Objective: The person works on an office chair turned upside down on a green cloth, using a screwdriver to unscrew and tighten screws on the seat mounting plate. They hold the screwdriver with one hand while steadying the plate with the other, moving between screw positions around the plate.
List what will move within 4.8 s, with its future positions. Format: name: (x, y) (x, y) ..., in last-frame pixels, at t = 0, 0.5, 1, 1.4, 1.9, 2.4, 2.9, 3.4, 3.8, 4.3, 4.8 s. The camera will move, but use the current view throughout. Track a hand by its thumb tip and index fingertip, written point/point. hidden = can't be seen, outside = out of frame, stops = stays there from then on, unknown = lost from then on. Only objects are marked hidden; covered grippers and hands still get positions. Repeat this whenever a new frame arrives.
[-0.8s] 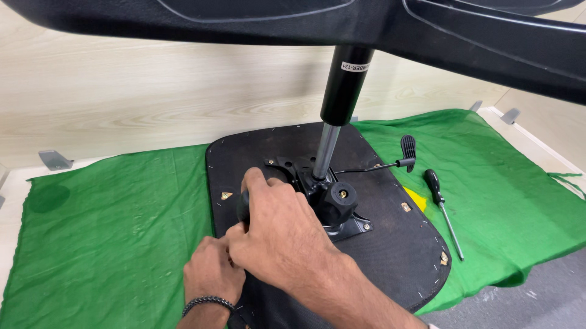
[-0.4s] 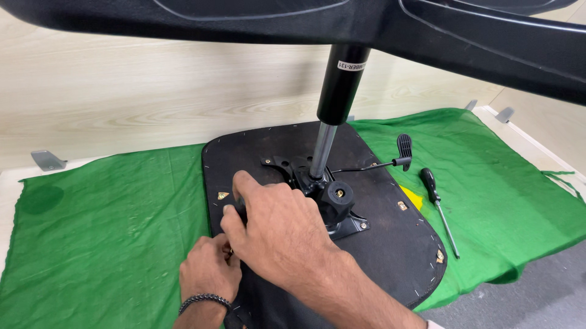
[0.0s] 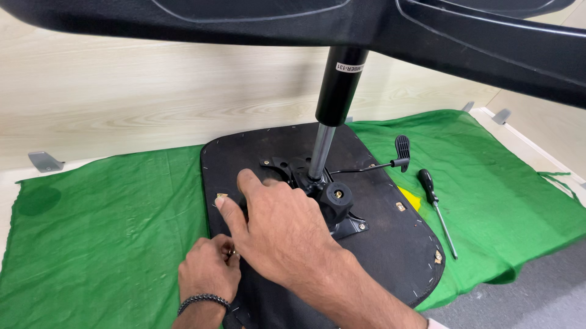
screwdriver with black and green handle: (244, 210) (240, 210) (239, 211) (239, 212) (240, 218) (246, 221) stops
right hand: (228, 209)/(256, 207) (234, 218)/(258, 213) (228, 220)/(251, 199) (235, 231)/(250, 200) (235, 235)/(253, 203) (232, 230)/(260, 203) (232, 227)/(263, 207) (242, 238)/(244, 201) (232, 231)/(256, 197) (230, 236)/(255, 205) (229, 221)/(258, 197)

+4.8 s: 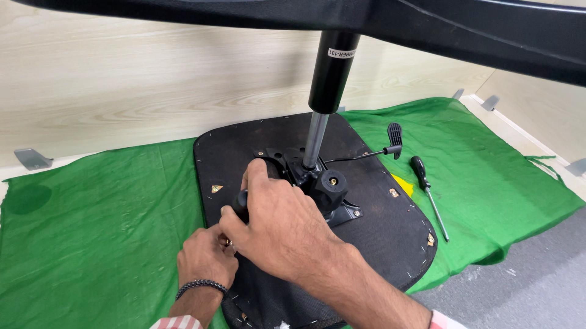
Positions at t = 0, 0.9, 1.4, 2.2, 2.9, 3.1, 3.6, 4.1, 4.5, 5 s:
screwdriver with black and green handle: (240, 206) (239, 205) (242, 204) (243, 207) (247, 205) (247, 205) (247, 198) (240, 203) (249, 196) (245, 196)
left hand: (229, 250)/(229, 241) (232, 245)/(228, 243) (232, 249)/(229, 239) (235, 246)/(230, 244) (233, 249)/(232, 239) (233, 249)/(231, 238) (232, 249)/(230, 239) (233, 240)/(231, 237) (242, 236)/(233, 235) (232, 231)/(232, 226)
right hand: (223, 208)/(251, 184) (232, 222)/(239, 193) (234, 210)/(254, 185) (234, 220)/(247, 186) (238, 204)/(258, 191) (243, 213)/(241, 176) (238, 212)/(248, 176) (232, 225)/(230, 176) (244, 210)/(251, 171) (245, 209)/(228, 164)

